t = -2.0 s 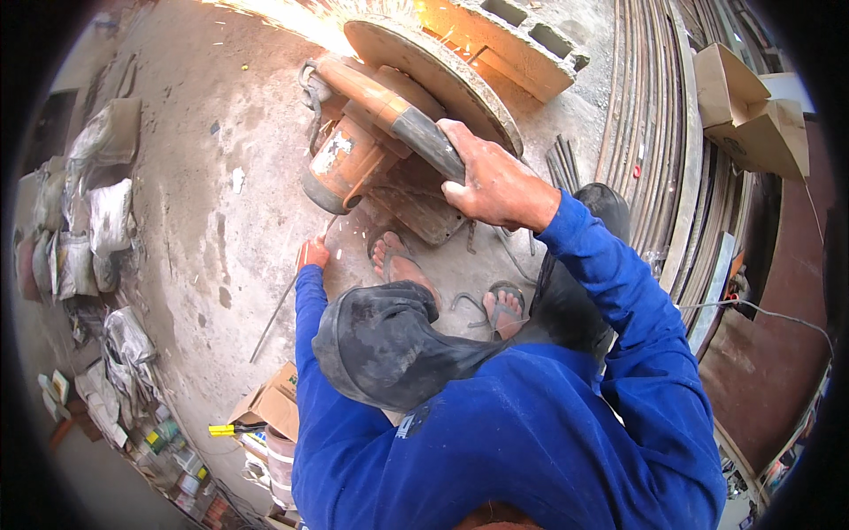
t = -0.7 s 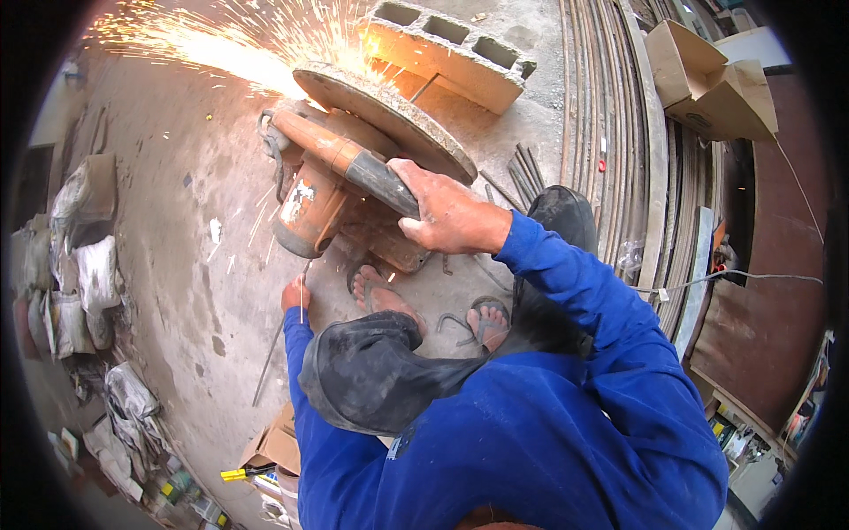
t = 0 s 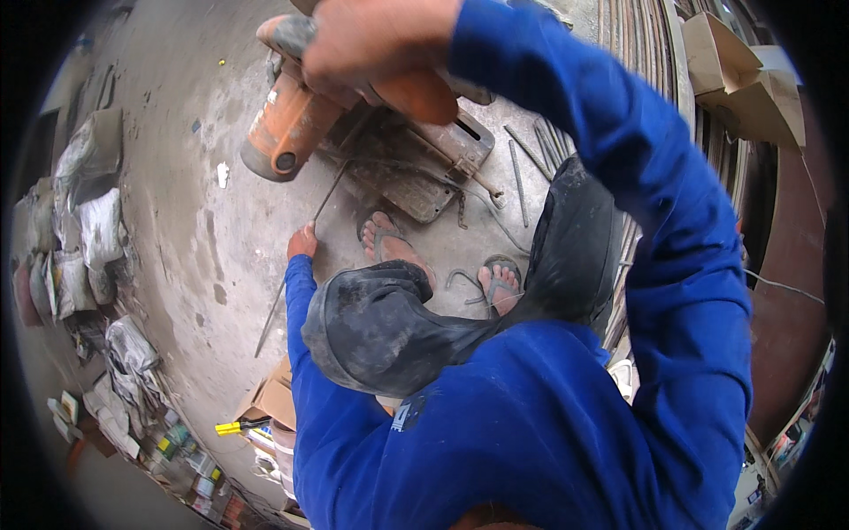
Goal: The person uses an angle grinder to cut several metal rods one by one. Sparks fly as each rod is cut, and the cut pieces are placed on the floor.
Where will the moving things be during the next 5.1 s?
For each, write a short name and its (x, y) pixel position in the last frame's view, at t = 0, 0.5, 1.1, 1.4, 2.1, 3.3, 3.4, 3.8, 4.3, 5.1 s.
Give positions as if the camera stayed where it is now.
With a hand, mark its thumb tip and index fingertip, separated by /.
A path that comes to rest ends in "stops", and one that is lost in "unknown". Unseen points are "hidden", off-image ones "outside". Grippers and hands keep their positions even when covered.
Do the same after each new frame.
orange chop saw: (348, 113) (324, 92) (334, 85) (344, 80) (353, 83) (343, 105) (349, 104) (375, 84) (380, 93) (383, 96)
long thin steel rod: (316, 223) (322, 215) (324, 208) (328, 214) (333, 190) (335, 181) (334, 181) (301, 239) (298, 244) (303, 235)
left hand: (311, 221)/(309, 229) (304, 253)/(297, 253) (309, 243)/(304, 237) (313, 247)/(306, 239) (335, 183)/(332, 185) (336, 175)/(331, 186) (335, 175)/(331, 186) (332, 177)/(327, 186) (334, 179)/(329, 181) (334, 188)/(330, 181)
right hand: (336, 83)/(332, 68) (263, 36)/(273, 36) (245, 38)/(259, 34) (243, 32)/(255, 29) (254, 20)/(265, 16) (317, 70)/(314, 60) (338, 78)/(344, 74) (367, 117)/(381, 72) (401, 137)/(407, 93) (417, 154)/(413, 100)

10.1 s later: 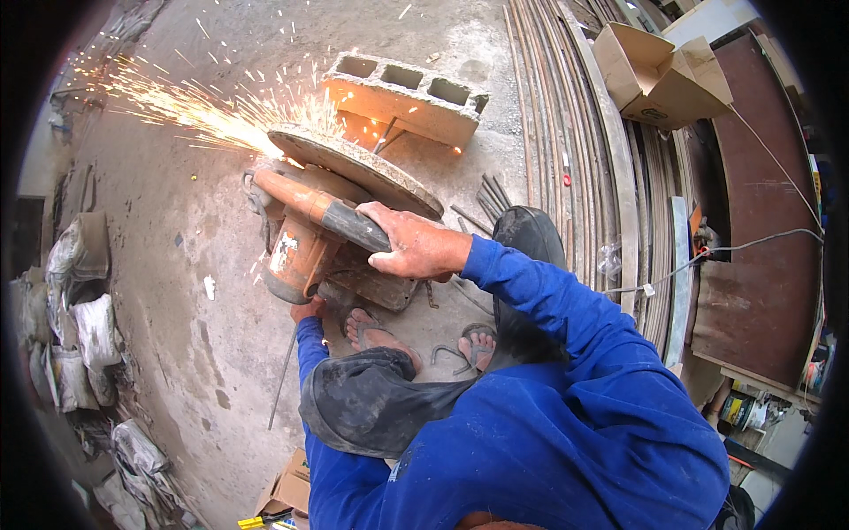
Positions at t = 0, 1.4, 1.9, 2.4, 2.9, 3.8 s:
orange chop saw: hidden (332, 217) (332, 216) (334, 218) (336, 215) (298, 202)
long thin steel rod: (293, 339) (293, 341) (292, 340) (293, 339) (294, 343) (316, 301)
left hand: (318, 288)/(312, 285) (313, 293)/(309, 287) (314, 286)/(308, 285) (316, 292)/(310, 289) (317, 289)/(311, 288) (299, 366)/(294, 364)

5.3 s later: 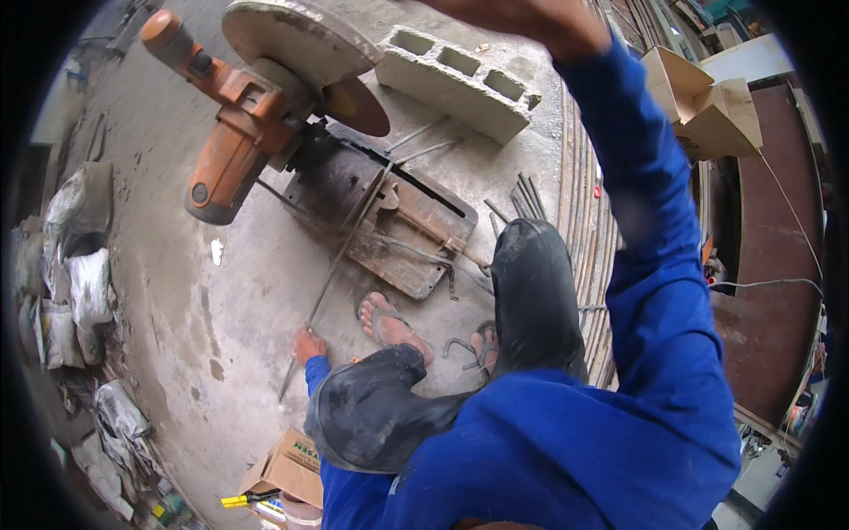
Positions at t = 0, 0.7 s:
right hand: (400, 18)/(394, 14) (426, 148)/(422, 142)

